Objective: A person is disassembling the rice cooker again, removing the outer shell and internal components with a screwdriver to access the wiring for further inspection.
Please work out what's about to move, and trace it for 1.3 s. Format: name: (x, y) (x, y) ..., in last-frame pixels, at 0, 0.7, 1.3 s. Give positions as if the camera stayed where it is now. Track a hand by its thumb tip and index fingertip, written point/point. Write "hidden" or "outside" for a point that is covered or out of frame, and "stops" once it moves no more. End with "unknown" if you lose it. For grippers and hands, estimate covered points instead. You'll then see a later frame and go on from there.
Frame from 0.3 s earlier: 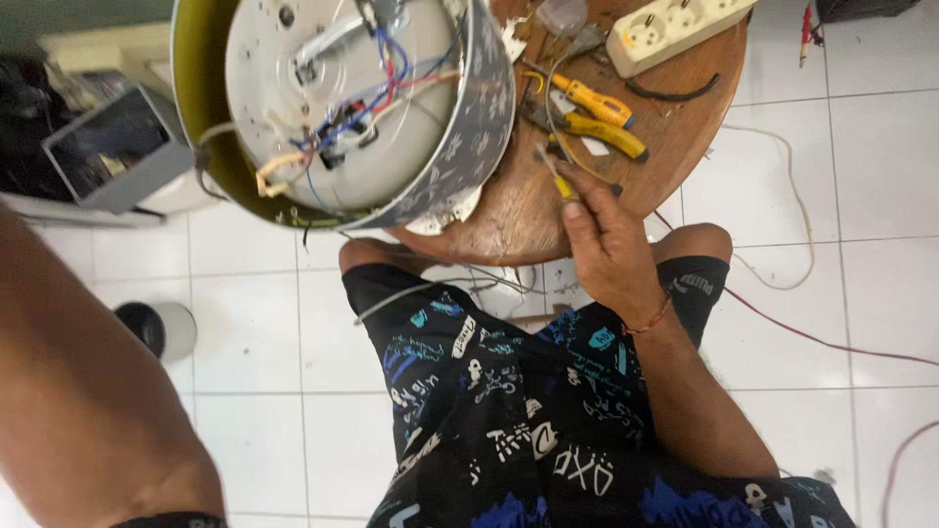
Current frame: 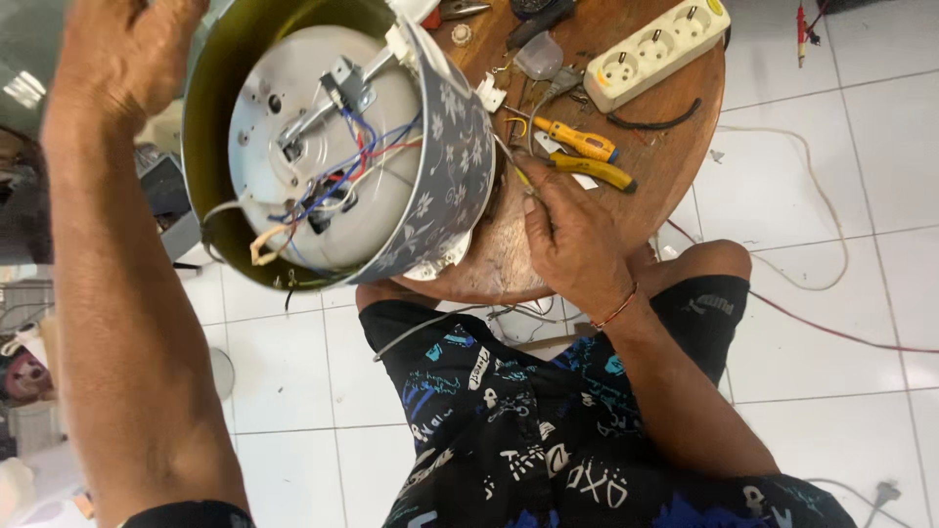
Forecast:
small yellow-handled screwdriver: (519, 173) (486, 133) (485, 133)
right hand: (529, 195)/(516, 152) (504, 172)/(487, 131) (496, 162)/(482, 115)

